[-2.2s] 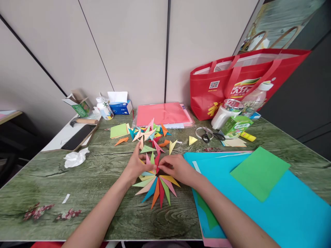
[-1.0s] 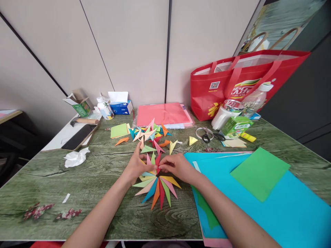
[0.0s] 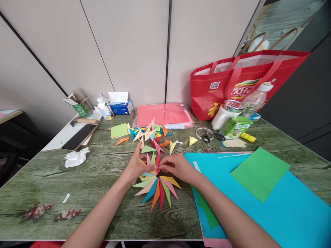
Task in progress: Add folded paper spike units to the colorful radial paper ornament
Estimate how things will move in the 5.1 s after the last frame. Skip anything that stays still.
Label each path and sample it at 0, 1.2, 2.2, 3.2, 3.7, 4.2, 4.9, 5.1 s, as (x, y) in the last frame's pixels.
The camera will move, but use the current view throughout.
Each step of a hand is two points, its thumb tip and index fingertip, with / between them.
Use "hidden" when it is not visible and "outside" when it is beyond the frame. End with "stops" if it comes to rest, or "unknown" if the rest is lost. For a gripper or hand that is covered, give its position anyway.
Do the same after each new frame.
white tape backing strip: hidden hidden (163, 166) (202, 218) stops
right hand: (160, 167)/(160, 171) (162, 164)/(162, 165) (169, 164)/(170, 167) (162, 164)/(164, 165) stops

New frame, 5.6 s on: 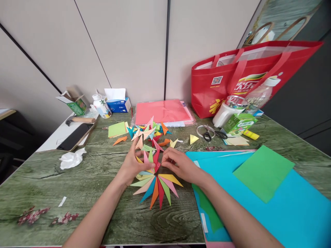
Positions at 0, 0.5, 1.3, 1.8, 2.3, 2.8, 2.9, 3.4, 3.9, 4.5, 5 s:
orange folded paper spike: (165, 143) (165, 143) (165, 143) (165, 143) (165, 143) (165, 143) (165, 143) (164, 144) (165, 149) (165, 151) (163, 158)
right hand: (163, 163)/(164, 166) (163, 166)/(164, 169) (163, 164)/(164, 167) (166, 163)/(171, 168) (178, 143)/(178, 142) (177, 147)/(168, 140) (175, 150)/(164, 142) (166, 153)/(168, 149) (171, 151)/(170, 151) (166, 156)/(164, 153) (162, 162)/(160, 159)

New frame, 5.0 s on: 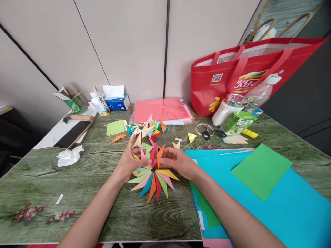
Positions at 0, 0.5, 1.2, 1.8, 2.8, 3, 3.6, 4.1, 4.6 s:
right hand: (160, 161)/(157, 157) (159, 159)/(158, 157) (156, 162)/(158, 159) (155, 162)/(159, 158) (157, 161)/(156, 161) (156, 161)/(156, 161) (156, 164)/(156, 166) (158, 156)/(160, 158) (156, 165)/(161, 154)

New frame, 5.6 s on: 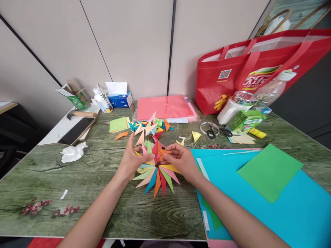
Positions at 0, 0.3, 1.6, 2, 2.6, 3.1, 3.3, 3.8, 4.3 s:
right hand: (162, 155)/(166, 152) (161, 157)/(165, 154) (162, 161)/(164, 160) (161, 161)/(163, 160) (157, 164)/(163, 154) (157, 165)/(165, 151) (157, 164)/(164, 152) (156, 166)/(157, 159) (156, 168)/(159, 163)

